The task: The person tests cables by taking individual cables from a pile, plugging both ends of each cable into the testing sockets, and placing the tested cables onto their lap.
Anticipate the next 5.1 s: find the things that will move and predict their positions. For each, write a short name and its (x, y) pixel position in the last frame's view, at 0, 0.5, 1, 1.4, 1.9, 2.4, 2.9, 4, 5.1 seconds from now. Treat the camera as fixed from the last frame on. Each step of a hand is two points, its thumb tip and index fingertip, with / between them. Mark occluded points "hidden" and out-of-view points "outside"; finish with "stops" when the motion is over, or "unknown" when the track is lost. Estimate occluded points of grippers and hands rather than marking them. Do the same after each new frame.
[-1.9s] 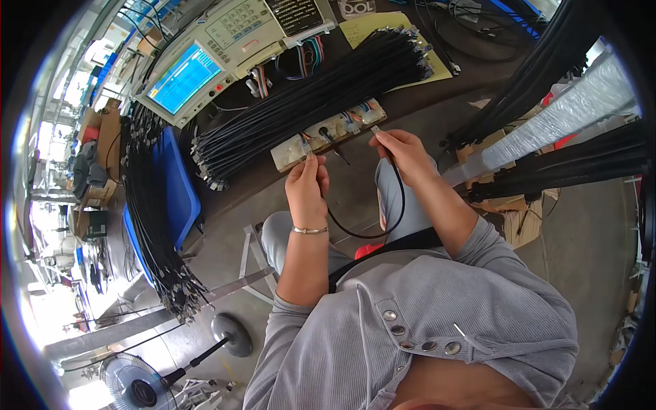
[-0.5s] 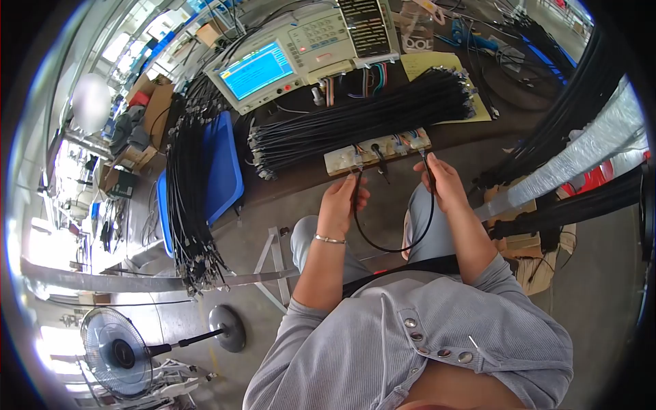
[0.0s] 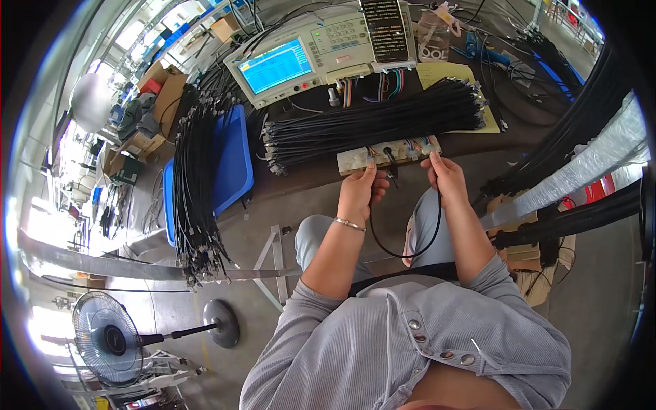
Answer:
black cable with connectors: (405, 256) (371, 113) hidden hidden hidden hidden hidden hidden hidden
black cable with connectors: hidden hidden hidden (375, 253) (365, 205) (399, 255) (398, 254) (393, 247) (404, 278)
left hand: (371, 163)/(382, 176) (252, 127)/(257, 131) (364, 261)/(364, 259) (336, 265)/(341, 258) (241, 218)/(246, 214) (376, 171)/(382, 180) (369, 168)/(379, 176) (356, 179)/(369, 186) (374, 184)/(379, 194)
right hand: (433, 151)/(425, 166) (489, 85)/(483, 99) (440, 197)/(440, 202) (414, 256)/(412, 251) (464, 206)/(461, 205) (428, 170)/(423, 176) (436, 161)/(428, 166) (443, 157)/(427, 168) (435, 169)/(430, 182)

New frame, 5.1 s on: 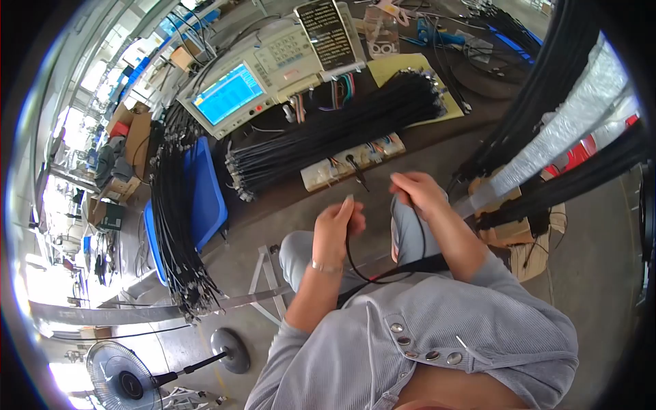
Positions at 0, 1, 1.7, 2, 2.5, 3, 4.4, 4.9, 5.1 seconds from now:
black cable with connectors: hidden (370, 280) (338, 285) (326, 224) (382, 251) (394, 256) (388, 256) (392, 257) (378, 261)
left hand: (340, 195)/(347, 203) (360, 285)/(357, 286) (245, 319)/(250, 313) (226, 276)/(220, 267) (342, 185)/(351, 192) (339, 183)/(350, 189) (335, 198)/(349, 203) (333, 199)/(348, 202) (325, 199)/(341, 203)
right hand: (399, 167)/(398, 181) (380, 265)/(380, 262) (428, 262)/(422, 260) (425, 227)/(423, 227) (400, 172)/(399, 175) (395, 164)/(390, 170) (393, 161)/(396, 165) (393, 154)/(394, 161) (400, 158)/(393, 171)

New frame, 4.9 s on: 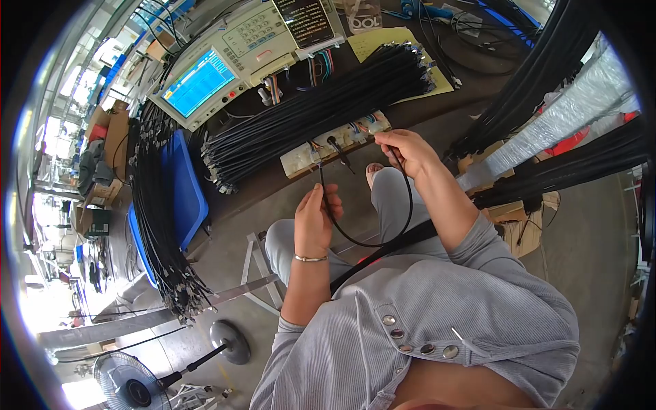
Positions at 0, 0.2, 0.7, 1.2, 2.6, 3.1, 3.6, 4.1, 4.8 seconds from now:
black cable with connectors: (382, 244) (367, 250) (359, 242) (368, 237) hidden hidden hidden hidden hidden
black cable with connectors: hidden hidden hidden hidden hidden (359, 262) (324, 254) (334, 210) (376, 237)
left hand: (316, 185)/(332, 188) (307, 186)/(324, 189) (302, 182)/(317, 185) (311, 168)/(326, 173) (215, 186)/(215, 183) (351, 270)/(347, 267) (242, 295)/(246, 289) (237, 225)/(246, 218) (316, 159)/(327, 164)
right hand: (378, 134)/(379, 141) (387, 138)/(380, 152) (394, 139)/(383, 158) (389, 133)/(381, 147) (451, 63)/(446, 69) (371, 267)/(368, 260) (407, 234)/(401, 232) (424, 156)/(420, 154) (382, 143)/(377, 149)

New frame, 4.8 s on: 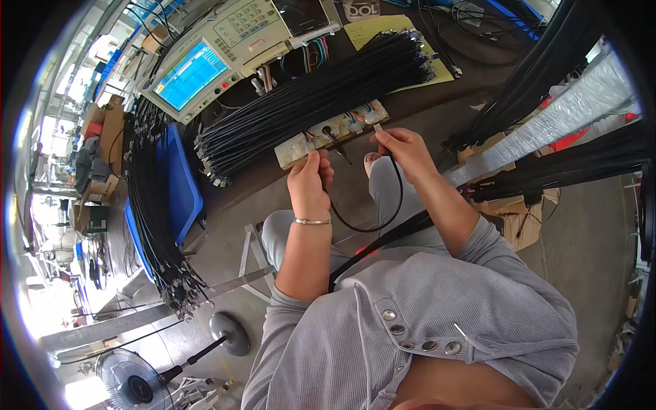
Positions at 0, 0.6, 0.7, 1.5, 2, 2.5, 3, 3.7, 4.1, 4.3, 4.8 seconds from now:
black cable with connectors: (373, 230) (363, 241) (371, 244) (347, 245) (360, 240) (364, 240) (296, 99) hidden hidden hidden hidden
black cable with connectors: hidden hidden hidden hidden hidden hidden hidden hidden (338, 254) (317, 239) (343, 220)
left hand: (310, 150)/(323, 155) (309, 178)/(325, 180) (309, 179)/(325, 180) (284, 181)/(302, 186) (300, 155)/(317, 162) (311, 149)/(324, 158) (175, 156)/(183, 156) (349, 262)/(348, 261) (268, 283)/(271, 277) (202, 282)/(209, 281) (279, 241)/(300, 249)
right hand: (379, 133)/(374, 139) (379, 135)/(376, 141) (382, 130)/(375, 140) (388, 138)/(377, 156) (395, 117)/(383, 130) (378, 118)/(373, 136) (434, 37)/(428, 48) (376, 224)/(379, 221) (394, 234)/(392, 231) (410, 221)/(405, 219) (398, 211)/(397, 209)

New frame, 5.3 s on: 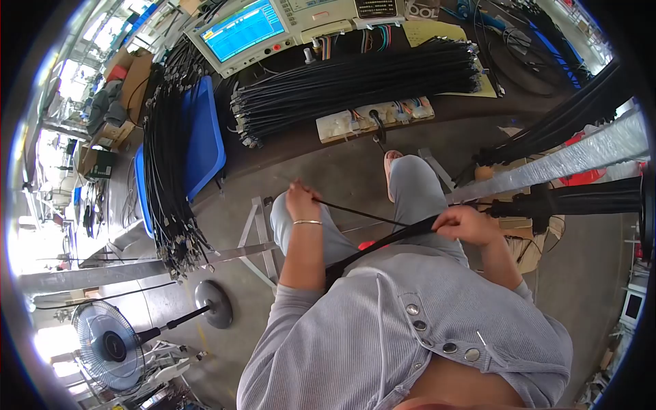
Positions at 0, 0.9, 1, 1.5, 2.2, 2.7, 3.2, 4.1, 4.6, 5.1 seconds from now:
black cable with connectors: (379, 218) (392, 220) (396, 220) (384, 233) (377, 228) (382, 225) (383, 226) (355, 70) hidden hidden
black cable with connectors: hidden hidden hidden hidden hidden hidden hidden hidden (371, 239) (340, 239)
left hand: (295, 183)/(301, 180) (364, 141)/(373, 149) (364, 139)/(373, 147) (351, 139)/(367, 147) (332, 157)/(350, 166) (342, 136)/(356, 145) (350, 127)/(362, 140) (228, 105)/(212, 109) (361, 247)/(356, 246) (227, 259)/(231, 251)
right hand: (441, 240)/(437, 235) (409, 146)/(414, 149) (414, 141)/(416, 145) (426, 127)/(416, 133) (434, 134)/(416, 149) (435, 118)/(421, 128) (429, 113)/(419, 127) (482, 45)/(485, 67) (383, 238)/(382, 232) (437, 222)/(430, 219)

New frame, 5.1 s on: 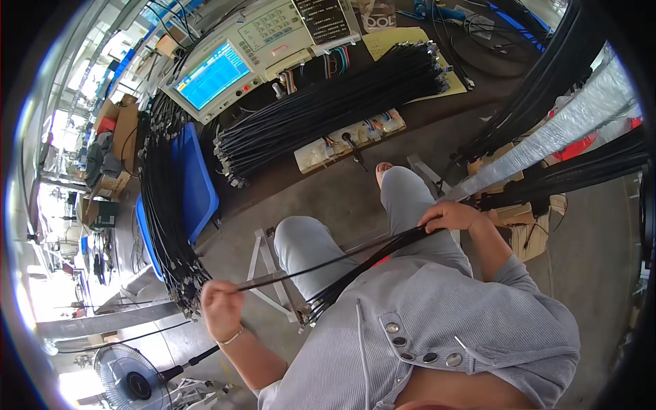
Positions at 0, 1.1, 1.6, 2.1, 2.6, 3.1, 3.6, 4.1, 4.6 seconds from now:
black cable with connectors: (333, 261) (383, 245) (384, 251) (371, 249) (378, 247) (391, 253) (315, 102) hidden hidden
left hand: (231, 294)/(234, 286) (327, 154)/(339, 160) (325, 176)/(347, 183) (313, 184)/(333, 190) (322, 165)/(339, 171) (335, 158)/(347, 167) (205, 153)/(204, 155) (356, 269)/(353, 269) (268, 293)/(270, 288)
right hand: (428, 228)/(421, 226) (395, 144)/(391, 149) (400, 131)/(391, 145) (409, 140)/(395, 158) (406, 131)/(394, 147) (395, 135)/(389, 153) (438, 35)/(441, 55) (398, 210)/(400, 211) (407, 241)/(401, 238)

